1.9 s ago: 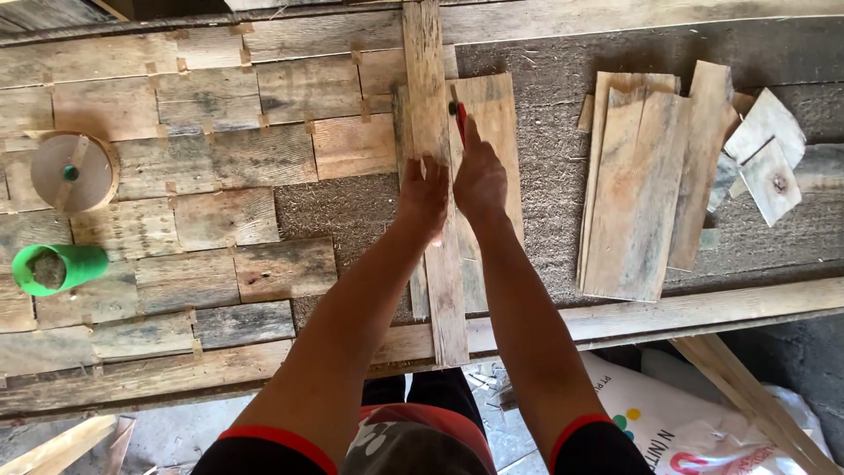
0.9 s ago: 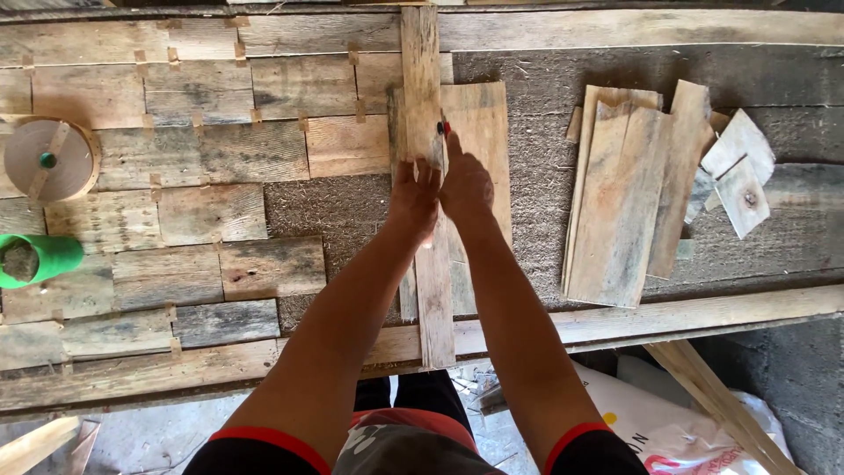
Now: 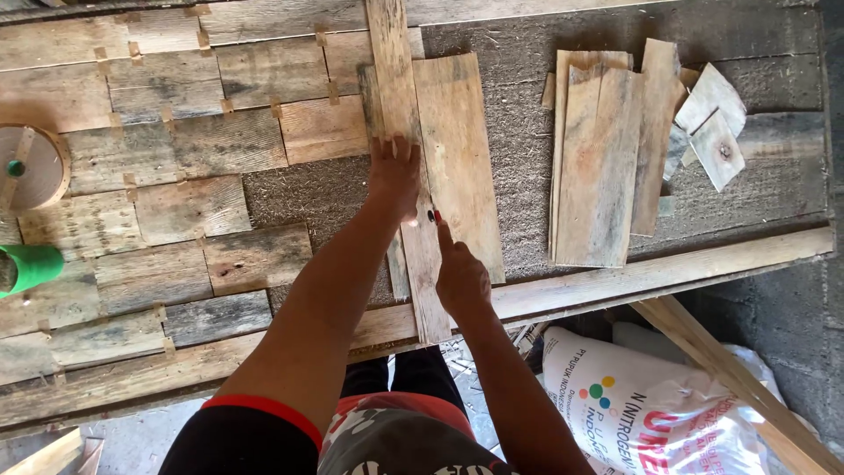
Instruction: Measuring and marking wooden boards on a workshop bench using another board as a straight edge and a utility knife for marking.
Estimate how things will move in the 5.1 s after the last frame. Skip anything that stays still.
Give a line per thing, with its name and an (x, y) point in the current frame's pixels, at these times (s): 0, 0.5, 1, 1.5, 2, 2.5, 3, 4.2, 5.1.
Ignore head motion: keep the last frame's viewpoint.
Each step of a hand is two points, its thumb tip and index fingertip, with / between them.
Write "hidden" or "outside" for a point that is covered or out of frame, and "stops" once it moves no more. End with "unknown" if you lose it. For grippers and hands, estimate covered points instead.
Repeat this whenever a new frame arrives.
red utility knife: (437, 218) (445, 275) (460, 320) (458, 267) (505, 279) (551, 261) (573, 249) (504, 222) (503, 209)
long wooden straightedge: (407, 158) (407, 154) (408, 151) (414, 163) (446, 165) (505, 144) (532, 134) stops
gray-streaked thin wooden board: (381, 182) (381, 182) (381, 182) (381, 182) (381, 182) (411, 184) (411, 184) (453, 170) (451, 162)
tan thin wooden board: (459, 172) (459, 172) (459, 172) (459, 172) (459, 172) (459, 172) (459, 172) (481, 167) (478, 159)
left hand: (408, 221)/(414, 143) (406, 218)/(426, 146) (410, 225)/(426, 148) (401, 219)/(385, 188) (414, 251)/(375, 226) (412, 248)/(383, 233) (406, 250)/(387, 240) (435, 226)/(427, 216) (432, 217)/(427, 214)
right hand: (452, 268)/(448, 219) (458, 330)/(455, 280) (475, 374)/(471, 327) (414, 317)/(456, 274) (454, 322)/(486, 281) (496, 293)/(532, 261) (519, 278)/(559, 254) (485, 246)/(487, 234) (477, 227)/(482, 227)

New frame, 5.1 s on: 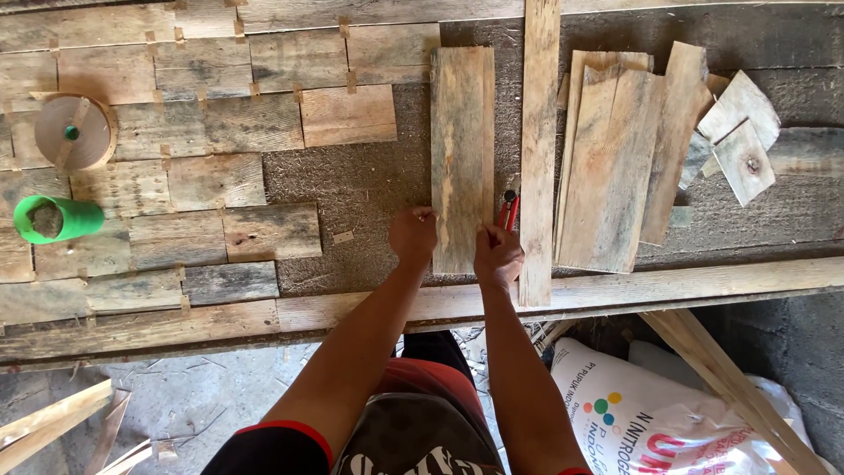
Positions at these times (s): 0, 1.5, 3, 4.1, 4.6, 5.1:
left hand: (436, 214)/(432, 211) (433, 213)/(432, 213) (436, 215)/(430, 208) (438, 213)/(430, 193) stops

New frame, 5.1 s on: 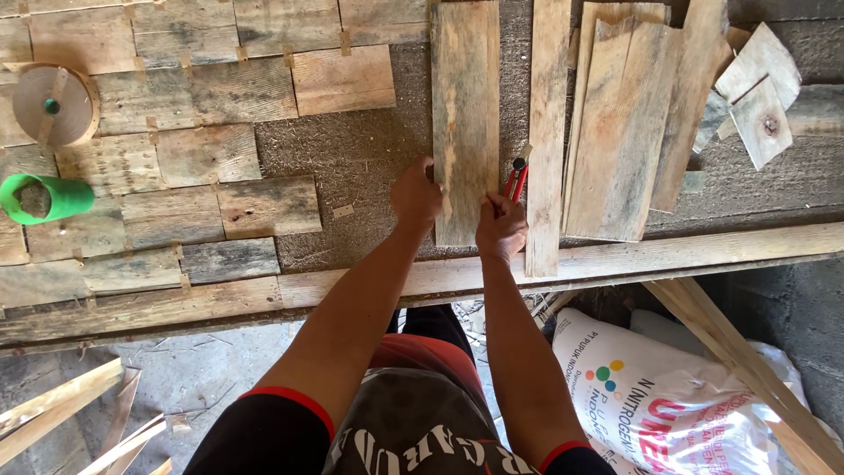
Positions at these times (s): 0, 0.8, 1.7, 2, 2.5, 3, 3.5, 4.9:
red utility knife: (516, 181) (509, 180) (508, 178) (510, 180) (554, 195) (515, 200) (495, 200) (497, 197)
left hand: (441, 184)/(431, 163) (434, 125)/(437, 124) (431, 106)/(448, 102) (459, 145)/(452, 111) (467, 184)/(466, 101) stops
right hand: (483, 199)/(490, 198) (475, 212)/(489, 194) (473, 210)/(488, 194) (475, 212)/(488, 194) (541, 222)/(535, 202) (509, 236)/(506, 205) (464, 246)/(489, 211) (473, 242)/(487, 210)

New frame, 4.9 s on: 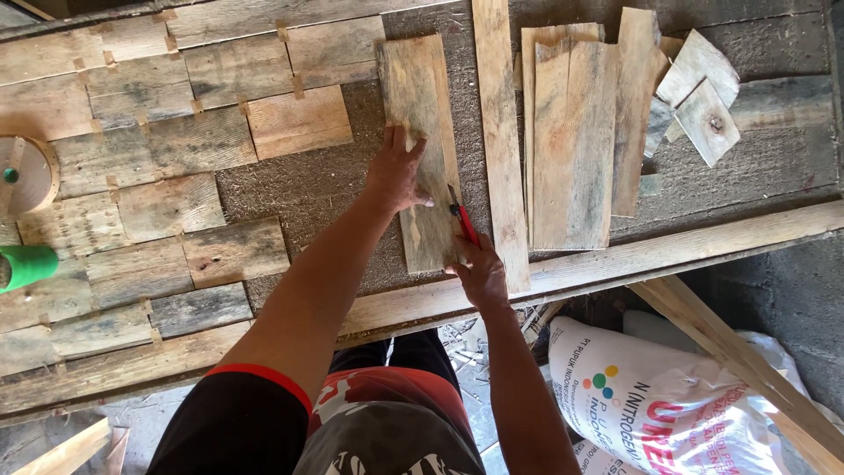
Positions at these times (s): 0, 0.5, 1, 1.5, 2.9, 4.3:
red utility knife: (464, 222) (465, 221) (466, 222) (465, 220) (454, 123) (429, 56)
right hand: (446, 267)/(456, 234) (448, 267)/(456, 233) (446, 268)/(455, 233) (446, 267)/(454, 233) (457, 153)/(468, 114) (436, 113)/(443, 52)

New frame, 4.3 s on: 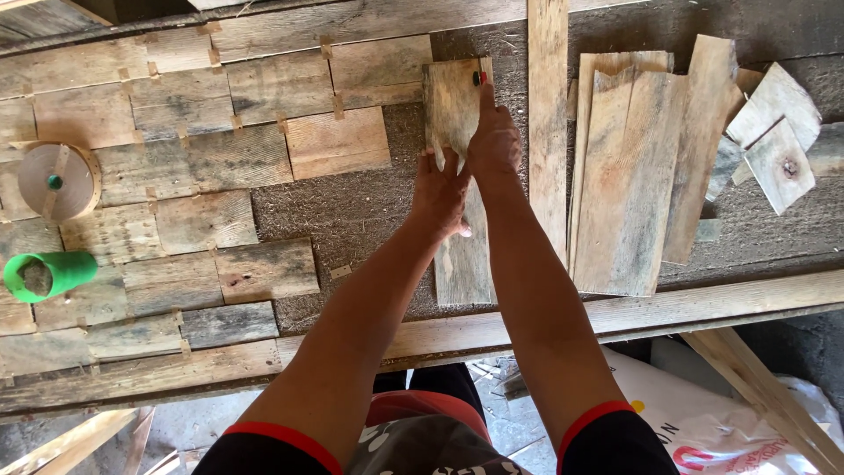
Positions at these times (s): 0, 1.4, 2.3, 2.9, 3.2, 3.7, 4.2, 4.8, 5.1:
red utility knife: (481, 80) (484, 125) (486, 181) (489, 209) (489, 228) (491, 256) (491, 279) (492, 305) (493, 314)
right hand: (483, 139)/(496, 76) (490, 181)/(494, 124) (493, 236)/(493, 183) (498, 262)/(499, 213) (499, 281)/(500, 230) (497, 306)/(502, 260) (495, 331)/(502, 285) (496, 360)/(504, 312) (497, 367)/(505, 322)

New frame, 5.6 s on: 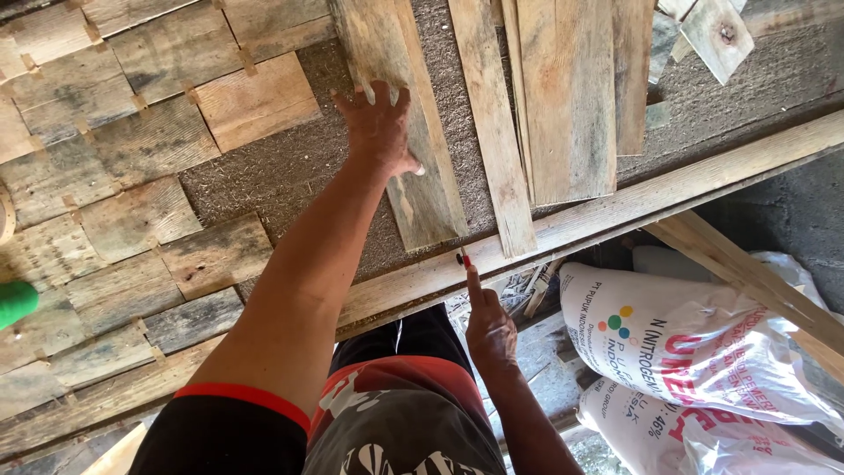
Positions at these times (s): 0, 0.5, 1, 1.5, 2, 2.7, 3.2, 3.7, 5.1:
red utility knife: (466, 261) (467, 264) (433, 88) (396, 9) (393, 7) (396, 30) (411, 75) (427, 126) (454, 226)
right hand: (479, 311)/(479, 268) (484, 316)/(481, 270) (443, 130)/(447, 87) (402, 81)/(408, 7) (404, 77)/(408, 2) (403, 95)/(403, 27) (428, 133)/(418, 69) (445, 182)/(435, 124) (470, 279)/(461, 225)

